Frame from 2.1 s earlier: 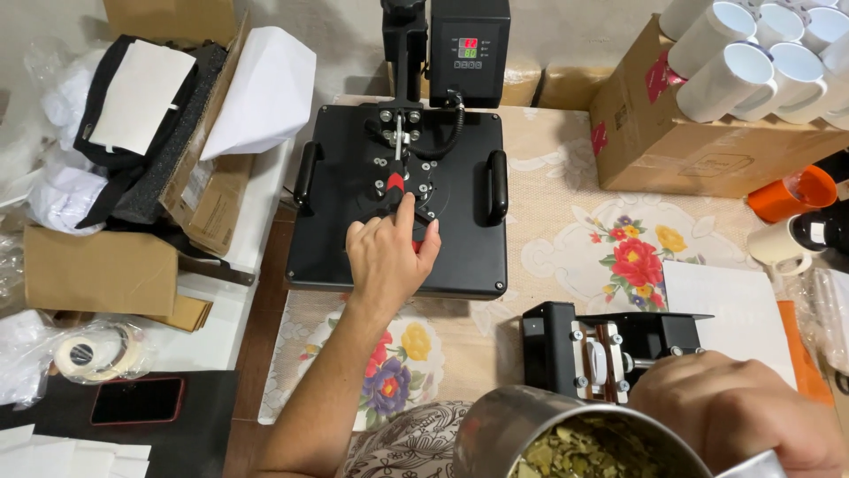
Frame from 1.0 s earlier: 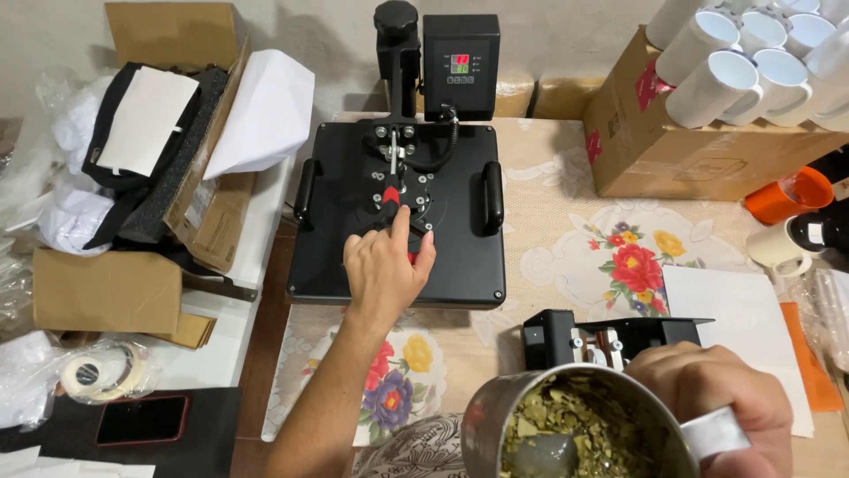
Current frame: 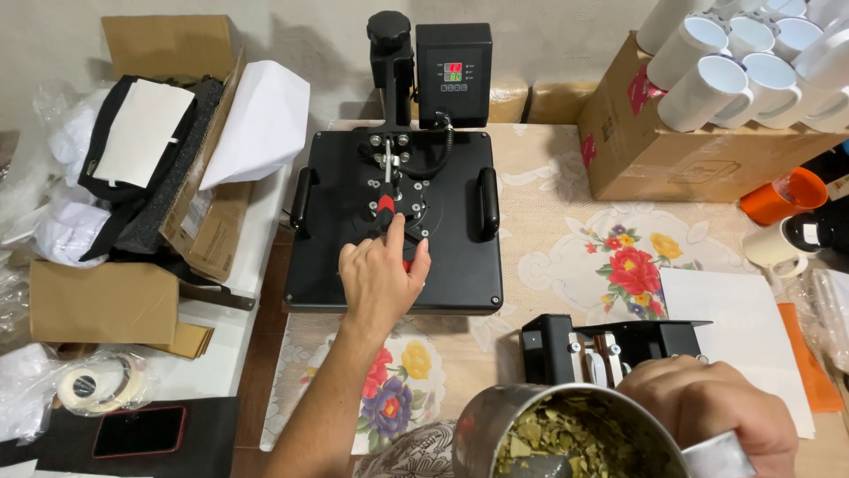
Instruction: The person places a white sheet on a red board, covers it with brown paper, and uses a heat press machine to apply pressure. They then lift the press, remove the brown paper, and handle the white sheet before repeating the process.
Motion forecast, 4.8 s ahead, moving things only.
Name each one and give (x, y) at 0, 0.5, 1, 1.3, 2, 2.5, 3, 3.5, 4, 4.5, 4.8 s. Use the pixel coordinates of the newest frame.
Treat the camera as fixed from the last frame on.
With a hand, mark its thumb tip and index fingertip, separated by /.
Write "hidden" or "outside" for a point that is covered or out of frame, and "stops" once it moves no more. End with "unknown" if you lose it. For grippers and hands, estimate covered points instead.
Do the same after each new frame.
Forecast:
steel mug of yerba mate: (573, 438) (577, 441) (584, 443) (582, 450) (573, 453) (502, 431) (502, 440) (524, 437) (555, 440) (569, 444) (570, 446)
left hand: (422, 242)/(399, 219) (422, 241)/(399, 217) (422, 240)/(399, 217) (422, 241)/(399, 217) (422, 242)/(399, 219) (422, 241)/(399, 217) (422, 240)/(399, 218) (416, 244)/(401, 227) (414, 246)/(404, 235) stops
right hand: (672, 406)/(712, 458) (676, 399)/(715, 461) (727, 472)/(728, 465) outside (711, 472)/(719, 477) (597, 418)/(590, 430) (604, 442)/(592, 443) (639, 448)/(621, 449) (690, 454)/(669, 452) (713, 450)/(697, 468) (743, 458)/(696, 474)

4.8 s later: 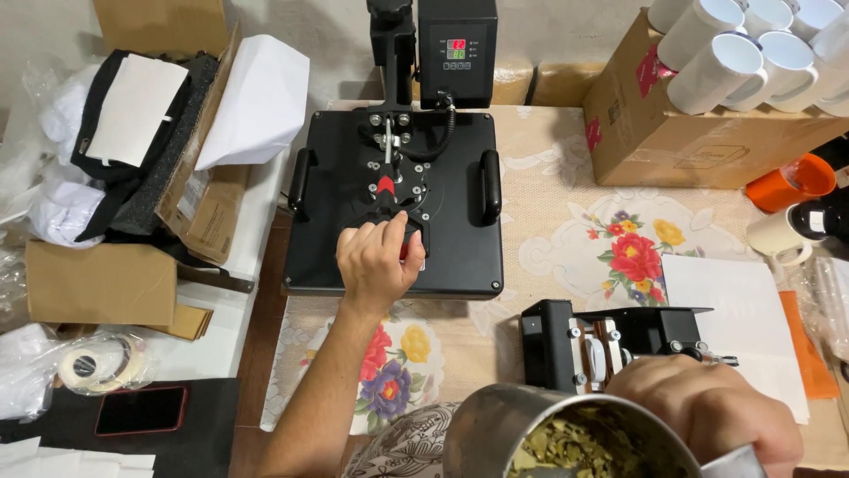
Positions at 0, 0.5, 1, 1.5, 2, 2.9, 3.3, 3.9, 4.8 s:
steel mug of yerba mate: (573, 439) (576, 439) (577, 433) (567, 432) (565, 439) (548, 425) (549, 427) (549, 432) (554, 438)
right hand: (761, 459)/(704, 469) (720, 428)/(706, 460) (721, 431)/(701, 452) (706, 429)/(696, 455) (714, 459)/(708, 470) (691, 428)/(658, 430) (692, 440)/(658, 439) (693, 450)/(665, 445) (660, 425)/(691, 452)

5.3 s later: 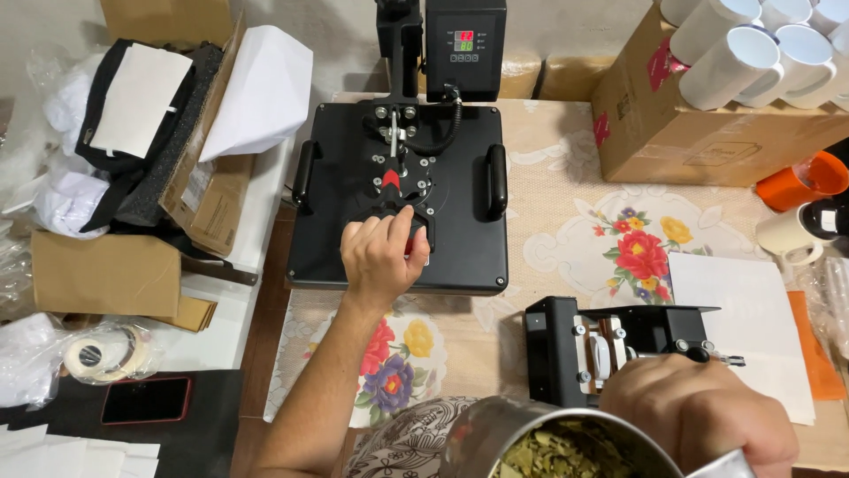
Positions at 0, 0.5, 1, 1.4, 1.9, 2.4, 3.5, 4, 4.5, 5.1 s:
steel mug of yerba mate: (565, 446) (563, 449) (574, 432) (575, 437) (573, 440) (576, 443) (581, 448) (575, 447) (574, 419) (727, 231)
right hand: (725, 463)/(711, 472) outside/(714, 475) (737, 457)/(696, 441) (755, 473)/(702, 449) (708, 455)/(710, 450) (724, 462)/(715, 476) outside (751, 475)/(727, 475) (716, 420)/(693, 441) (783, 232)/(805, 257)

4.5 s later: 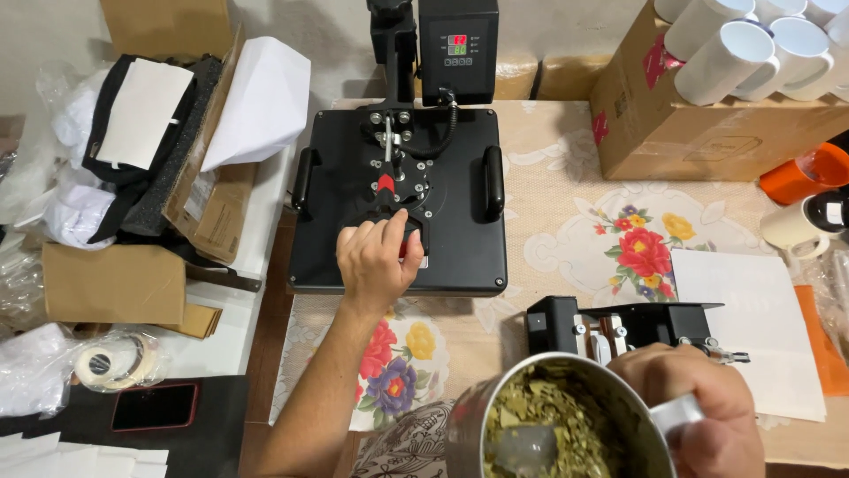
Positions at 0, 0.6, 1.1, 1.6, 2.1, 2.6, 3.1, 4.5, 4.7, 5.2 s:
steel mug of yerba mate: (560, 422) (722, 230) (689, 210) (691, 203) (687, 197) stops
left hand: (413, 230)/(403, 216) (415, 228)/(407, 211) (420, 223)/(415, 209) (412, 233)/(409, 214) (410, 226)/(405, 205) (417, 218)/(403, 195) (414, 246)/(401, 205) (323, 173)/(307, 164) (322, 173)/(309, 171) (320, 173)/(311, 175)
right hand: (693, 422)/(678, 443) (782, 228)/(805, 254) (728, 209)/(737, 222) (729, 202)/(728, 212) (770, 173)/(774, 172) (577, 246)/(588, 216) (348, 242)/(359, 185) (330, 250)/(371, 187) (332, 249)/(371, 188) (337, 248)/(371, 194)

